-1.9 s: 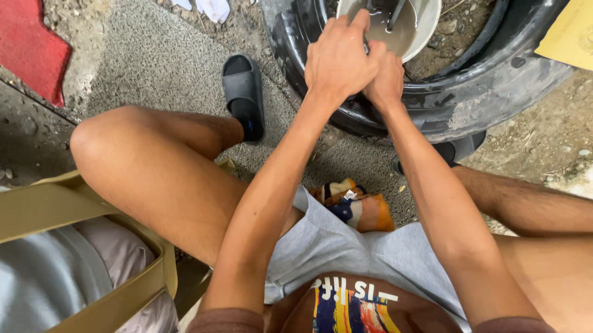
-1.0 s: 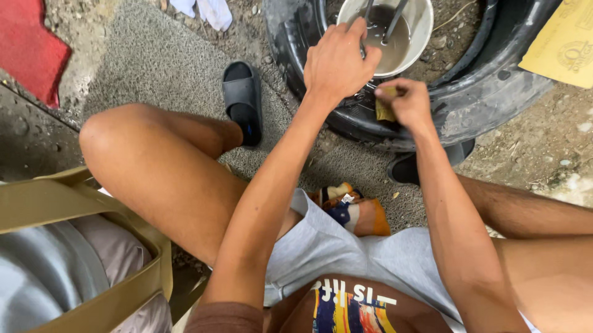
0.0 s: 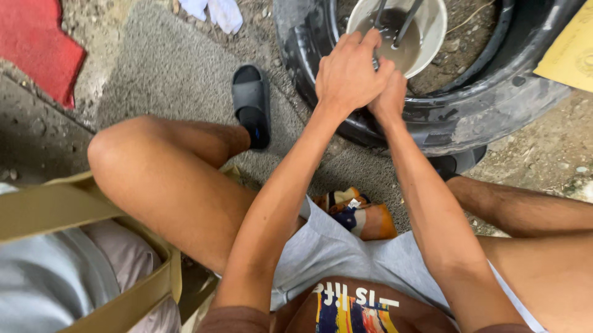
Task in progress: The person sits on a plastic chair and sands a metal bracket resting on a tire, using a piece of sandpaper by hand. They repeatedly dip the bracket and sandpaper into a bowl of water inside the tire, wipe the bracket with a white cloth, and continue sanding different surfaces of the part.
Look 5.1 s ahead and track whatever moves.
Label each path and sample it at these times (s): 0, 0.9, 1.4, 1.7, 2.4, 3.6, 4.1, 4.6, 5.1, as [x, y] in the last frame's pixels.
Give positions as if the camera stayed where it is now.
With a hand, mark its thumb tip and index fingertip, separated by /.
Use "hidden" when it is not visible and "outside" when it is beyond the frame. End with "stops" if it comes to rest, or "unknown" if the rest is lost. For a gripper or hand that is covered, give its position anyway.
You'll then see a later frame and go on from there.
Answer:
dark metal bracket: [375, 63] [377, 63] [376, 64] [376, 64] [377, 65] hidden [376, 60] [381, 85] [385, 82]
small folded yellow sandpaper piece: [387, 105] [368, 113] [396, 97] [367, 115] hidden hidden hidden hidden [390, 55]
left hand: [380, 60]/[371, 46] [383, 59]/[374, 46] [381, 59]/[373, 45] [383, 62]/[374, 46] [383, 64]/[373, 49] [387, 62]/[377, 46] [382, 58]/[373, 48] [382, 51]/[376, 48] [381, 40]/[376, 36]
right hand: [368, 70]/[376, 64] [368, 85]/[374, 66] [392, 96]/[398, 77] [372, 102]/[377, 95] [368, 79]/[373, 69] [365, 77]/[377, 72] [365, 82]/[370, 68] [380, 55]/[379, 55] [371, 41]/[367, 48]

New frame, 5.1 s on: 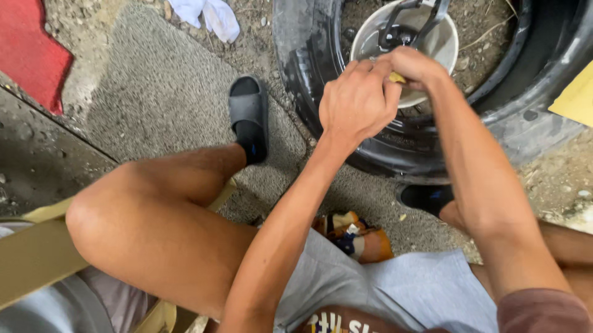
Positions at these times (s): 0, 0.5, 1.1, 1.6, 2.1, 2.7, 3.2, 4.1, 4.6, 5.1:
dark metal bracket: [392, 121] [396, 117] hidden hidden hidden [379, 137] [373, 138] [373, 139] [372, 138] [380, 131]
small folded yellow sandpaper piece: [397, 78] [404, 103] hidden hidden hidden [379, 144] [397, 120] [392, 121] [391, 120] [396, 113]
left hand: [390, 78]/[385, 71] [388, 86]/[382, 80] [387, 86]/[383, 77] [390, 91]/[383, 83] [393, 98]/[387, 88] [384, 90]/[381, 82] stops
right hand: [377, 62]/[372, 69] [391, 75]/[396, 81] [370, 107]/[377, 103] [372, 107]/[382, 80] [370, 99]/[378, 93] [375, 133]/[382, 129] [395, 122]/[399, 103] [392, 120]/[397, 108] [393, 117]/[397, 108] [402, 108]/[397, 115]

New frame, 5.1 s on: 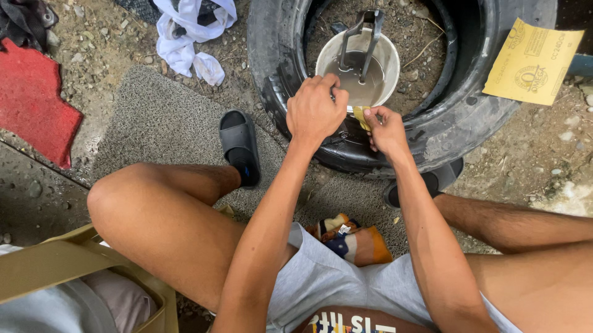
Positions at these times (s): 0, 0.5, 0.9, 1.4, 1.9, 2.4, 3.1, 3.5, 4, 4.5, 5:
dark metal bracket: [345, 125] [340, 123] [335, 93] [339, 84] [339, 87] hidden hidden hidden [331, 96] [336, 99] hidden
small folded yellow sandpaper piece: [361, 117] [354, 113] hidden hidden hidden hidden hidden hidden [342, 116] [343, 138] hidden
left hand: [337, 88]/[334, 87] [335, 87]/[333, 85] [334, 81]/[332, 76] [342, 73]/[336, 65] [339, 77]/[335, 73] [342, 86]/[337, 80] [343, 91]/[339, 86] [346, 91]/[341, 85] [340, 90]/[338, 85] [340, 92]/[337, 88] [346, 93]/[341, 87]
right hand: [365, 111]/[364, 119] [354, 98]/[355, 109] [336, 90]/[341, 87] [340, 83]/[337, 86] [342, 83]/[349, 93] [336, 113]/[339, 89] [334, 106]/[340, 98] [334, 106]/[340, 101] [338, 101]/[349, 111] [339, 126]/[344, 117] [342, 118]/[345, 112]

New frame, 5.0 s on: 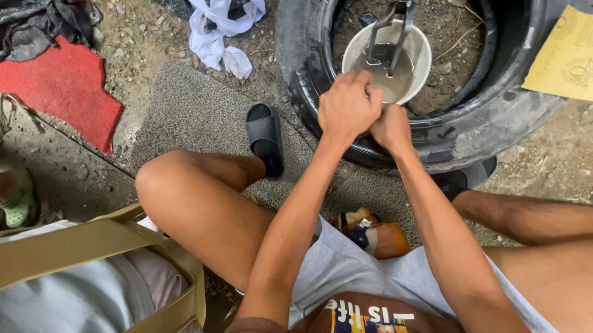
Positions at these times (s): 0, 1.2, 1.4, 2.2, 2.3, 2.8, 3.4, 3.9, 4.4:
dark metal bracket: hidden hidden hidden [377, 120] [376, 123] [369, 117] [355, 112] [337, 117] [353, 129]
small folded yellow sandpaper piece: hidden [365, 132] [367, 135] [402, 114] [398, 116] [377, 131] [381, 112] [373, 102] [366, 104]
left hand: [372, 88]/[367, 81] [369, 81]/[365, 79] [374, 85]/[367, 82] [371, 83]/[367, 79] [369, 82]/[365, 79] [369, 81]/[366, 75] [330, 72]/[344, 68] [307, 82]/[334, 85] [347, 83]/[360, 78]
right hand: [367, 113]/[370, 106] [365, 119]/[372, 120] [367, 116]/[372, 115] [401, 104]/[399, 97] [395, 108]/[394, 100] [372, 116]/[376, 118] [386, 101]/[385, 92] [364, 95]/[373, 83] [356, 102]/[360, 91]

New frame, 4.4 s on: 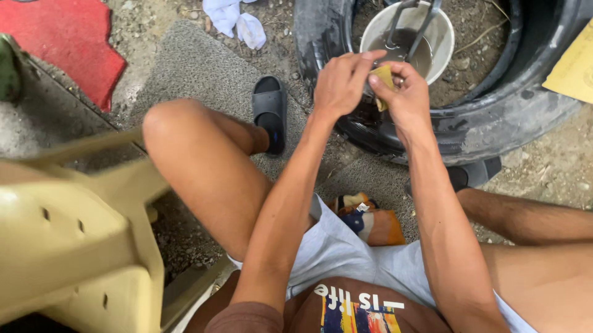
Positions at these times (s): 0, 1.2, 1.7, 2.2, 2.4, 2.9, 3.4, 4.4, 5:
dark metal bracket: [366, 106] [392, 103] [436, 71] [569, 99] [553, 83] [559, 88] [550, 85] [546, 79] [550, 78]
small folded yellow sandpaper piece: [383, 83] hidden [456, 47] hidden hidden hidden hidden hidden hidden
white cloth rag: [232, 19] [232, 19] [232, 19] outside outside [256, 51] [263, 71] [269, 97] [285, 105]
left hand: [367, 55]/[381, 54] [430, 42]/[411, 14] outside outside outside [295, 81]/[293, 53] [297, 110]/[300, 102] [311, 73]/[303, 62] [305, 111]/[304, 104]
right hand: [373, 79]/[378, 69] [408, 57]/[395, 55] [441, 50]/[447, 46] [536, 95]/[535, 96] [510, 91]/[509, 91] [444, 138]/[442, 139] [412, 153]/[411, 154] [412, 149]/[412, 152] [417, 150]/[416, 154]

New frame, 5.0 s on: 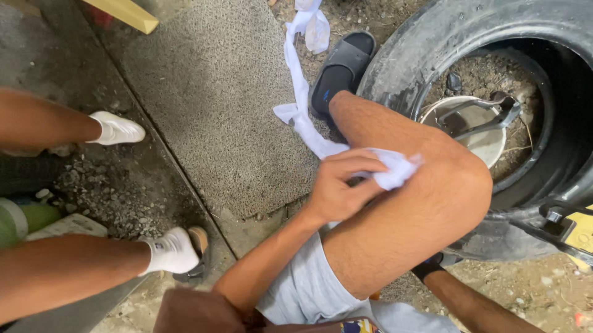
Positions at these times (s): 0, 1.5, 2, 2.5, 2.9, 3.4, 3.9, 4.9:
dark metal bracket: [554, 226] [555, 232] [554, 231] [579, 246] [518, 241] [459, 215] [472, 216] [464, 227]
white cloth rag: [347, 153] [320, 96] [312, 117] [318, 32] [341, 25] stops
left hand: [380, 184]/[381, 175] [354, 135]/[352, 127] [313, 196]/[318, 196] [556, 47]/[541, 11] [502, 281]/[552, 226] [447, 234]/[467, 193] [461, 233]/[473, 191] [465, 256]/[444, 236]
right hand: [418, 223]/[415, 225] outside outside outside [563, 226]/[531, 222] [504, 214]/[499, 209] [511, 236]/[516, 225] [481, 237]/[489, 217]

